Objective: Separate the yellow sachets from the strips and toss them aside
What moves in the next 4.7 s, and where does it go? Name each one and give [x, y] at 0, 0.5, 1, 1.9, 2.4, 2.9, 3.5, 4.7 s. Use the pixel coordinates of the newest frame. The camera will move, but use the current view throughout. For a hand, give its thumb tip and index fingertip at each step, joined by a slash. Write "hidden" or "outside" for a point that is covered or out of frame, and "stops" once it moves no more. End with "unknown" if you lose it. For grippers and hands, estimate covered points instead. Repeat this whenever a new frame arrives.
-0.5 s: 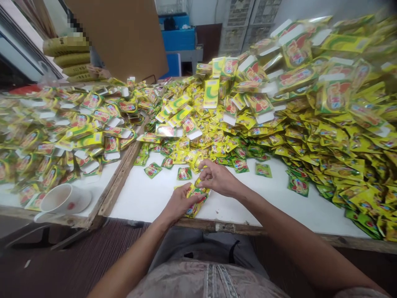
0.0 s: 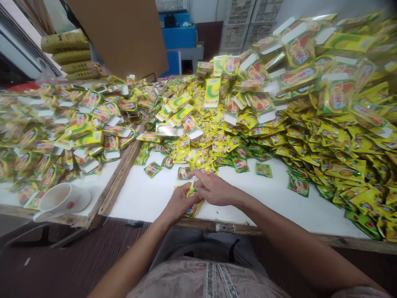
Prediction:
yellow-green printed carton: [193, 201] [196, 198] [104, 107] hidden hidden hidden hidden hidden
yellow-green printed carton: [191, 127] [191, 127] [191, 127] [191, 127] [191, 127] [191, 127] [191, 127] [196, 134]
green sachet: [184, 173] [184, 173] [184, 173] [186, 184] [185, 179] [193, 173] [201, 166] hidden
small stack of yellow sachets: hidden hidden hidden hidden [210, 166] [204, 171] [209, 168] [229, 161]
left hand: [203, 195]/[199, 194] [202, 203]/[203, 198] [123, 110]/[112, 107] [183, 175]/[180, 169] [187, 176]/[182, 177] [196, 170]/[190, 169] [207, 165]/[198, 166] [191, 142]/[189, 132]
right hand: [198, 189]/[188, 180] [198, 192]/[192, 178] [232, 165]/[226, 160] [225, 167]/[223, 163] [216, 173]/[209, 168] [207, 169]/[211, 161] [212, 166]/[214, 158] [224, 159]/[220, 161]

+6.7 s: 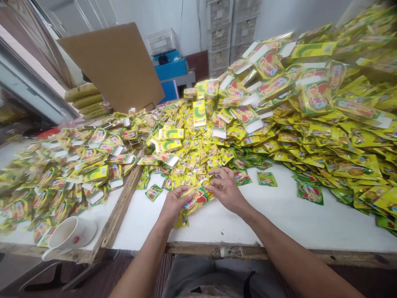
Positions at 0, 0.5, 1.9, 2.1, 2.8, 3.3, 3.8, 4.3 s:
yellow-green printed carton: [196, 199] [197, 196] hidden [136, 137] [192, 206] [164, 208] [159, 215] [179, 214]
yellow sachet: [182, 220] [182, 220] [182, 220] [182, 220] [182, 220] [182, 220] [191, 198] hidden
green sachet: hidden hidden [216, 181] [222, 187] [204, 188] hidden hidden hidden
left hand: [195, 194]/[193, 189] [199, 192]/[196, 190] [153, 130]/[152, 134] [139, 132]/[143, 133] [195, 201]/[195, 192] [166, 205]/[165, 195] [162, 212]/[160, 204] [178, 210]/[180, 203]
right hand: [206, 184]/[211, 192] [199, 196]/[200, 200] [219, 173]/[218, 174] [221, 186]/[221, 178] [205, 187]/[212, 185] [191, 192]/[194, 189] [183, 199]/[186, 196] [188, 202]/[185, 195]

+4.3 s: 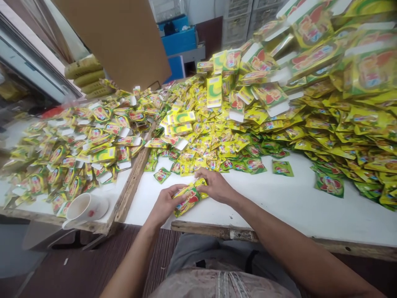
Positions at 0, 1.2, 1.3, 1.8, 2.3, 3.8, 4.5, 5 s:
yellow-green printed carton: [189, 198] [77, 102] hidden hidden hidden hidden hidden hidden
yellow-green printed carton: [176, 142] [176, 142] [176, 142] [176, 142] [176, 142] [176, 143] [194, 162] [188, 167]
green sachet: [176, 168] [176, 168] [176, 168] [177, 182] [181, 184] [177, 184] stops
small stack of yellow sachets: hidden hidden hidden hidden [218, 165] [230, 158] [223, 161] [222, 162]
left hand: [189, 194]/[189, 187] [99, 113]/[91, 112] [128, 134]/[124, 135] [175, 182]/[173, 174] [192, 169]/[187, 161] [181, 152]/[180, 150] [197, 163]/[191, 154] [182, 174]/[185, 161]
right hand: [198, 186]/[195, 180] [203, 167]/[205, 159] [203, 167]/[202, 162] [183, 178]/[182, 182] [214, 163]/[217, 159] [232, 151]/[228, 150] [228, 154]/[228, 154] [223, 154]/[224, 156]

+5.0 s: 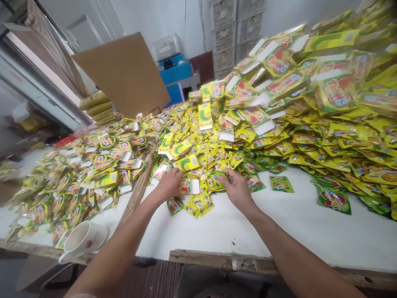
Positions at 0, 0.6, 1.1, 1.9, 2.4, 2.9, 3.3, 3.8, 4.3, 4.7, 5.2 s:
yellow-green printed carton: [187, 187] [199, 200] [200, 205] [195, 211] [195, 207] [75, 148] hidden hidden hidden hidden hidden
yellow-green printed carton: [161, 171] [161, 171] [161, 171] [161, 171] [161, 171] [161, 171] [161, 171] [161, 171] [161, 171] [160, 170] [171, 182]
green sachet: [153, 199] [153, 199] [153, 199] [153, 199] [153, 199] [153, 199] [154, 196] [193, 206] hidden hidden hidden
small stack of yellow sachets: [216, 181] [215, 186] [214, 189] [203, 192] hidden hidden hidden hidden hidden hidden hidden
small stack of yellow sachets: hidden hidden hidden hidden hidden [202, 194] [211, 201] [207, 202] [199, 200] [202, 193] [206, 188]
left hand: [181, 195]/[183, 181] [199, 197]/[201, 193] [198, 200]/[200, 198] [195, 202]/[199, 195] [198, 200]/[201, 192] [96, 149]/[99, 149] [158, 196]/[153, 197] [203, 216]/[203, 206] unknown
right hand: [217, 174]/[219, 175] [213, 179]/[213, 178] [211, 184]/[210, 184] [206, 195]/[208, 189] [198, 197]/[199, 191] [203, 210]/[195, 197] [208, 199]/[208, 196] [201, 200]/[204, 196] [199, 197]/[201, 190] [199, 192]/[200, 191] [202, 187]/[204, 183]

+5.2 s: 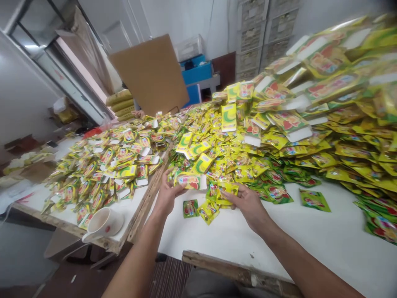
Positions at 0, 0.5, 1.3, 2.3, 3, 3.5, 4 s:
yellow-green printed carton: [189, 181] [201, 202] [211, 212] [209, 210] [203, 213] [117, 147] [117, 147]
green sachet: [190, 209] [190, 209] [190, 209] [190, 209] [190, 209] [190, 209] [204, 208]
small stack of yellow sachets: hidden hidden hidden hidden hidden [210, 214] [223, 202]
left hand: [186, 182]/[176, 170] [202, 202]/[193, 197] [212, 219]/[208, 203] [211, 206]/[207, 198] [203, 202]/[198, 197] [180, 190]/[172, 189] [208, 202]/[200, 200]
right hand: [222, 191]/[223, 187] [227, 190]/[229, 187] [223, 194]/[228, 195] [221, 198]/[218, 203] [217, 205]/[218, 197] [218, 219]/[206, 216] [220, 198]/[218, 192]

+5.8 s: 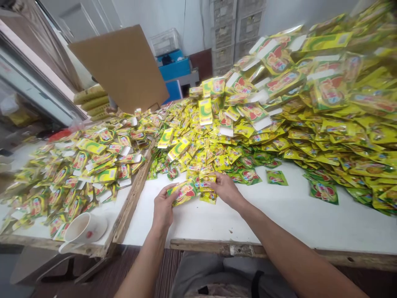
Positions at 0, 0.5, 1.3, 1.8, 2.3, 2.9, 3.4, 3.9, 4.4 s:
yellow-green printed carton: [183, 193] [189, 199] [191, 200] [191, 200] [190, 199] [194, 203] hidden hidden hidden
green sachet: [173, 173] [173, 173] [173, 173] [173, 173] [173, 173] [173, 173] [173, 173] [184, 182] [193, 192]
small stack of yellow sachets: [207, 183] [207, 186] [205, 192] [204, 190] hidden hidden hidden hidden hidden
left hand: [183, 190]/[177, 184] [192, 195]/[188, 190] [192, 195]/[191, 191] [193, 192]/[189, 190] [194, 190]/[191, 190] [199, 197]/[194, 191] [119, 143]/[114, 144] [185, 181]/[180, 176] [193, 189]/[189, 188]
right hand: [205, 181]/[205, 177] [203, 185]/[203, 179] [204, 192]/[205, 188] [204, 185]/[209, 181] [199, 193]/[200, 177] [195, 198]/[196, 179] [206, 182]/[204, 182] [208, 186]/[205, 186] [200, 191]/[201, 189]

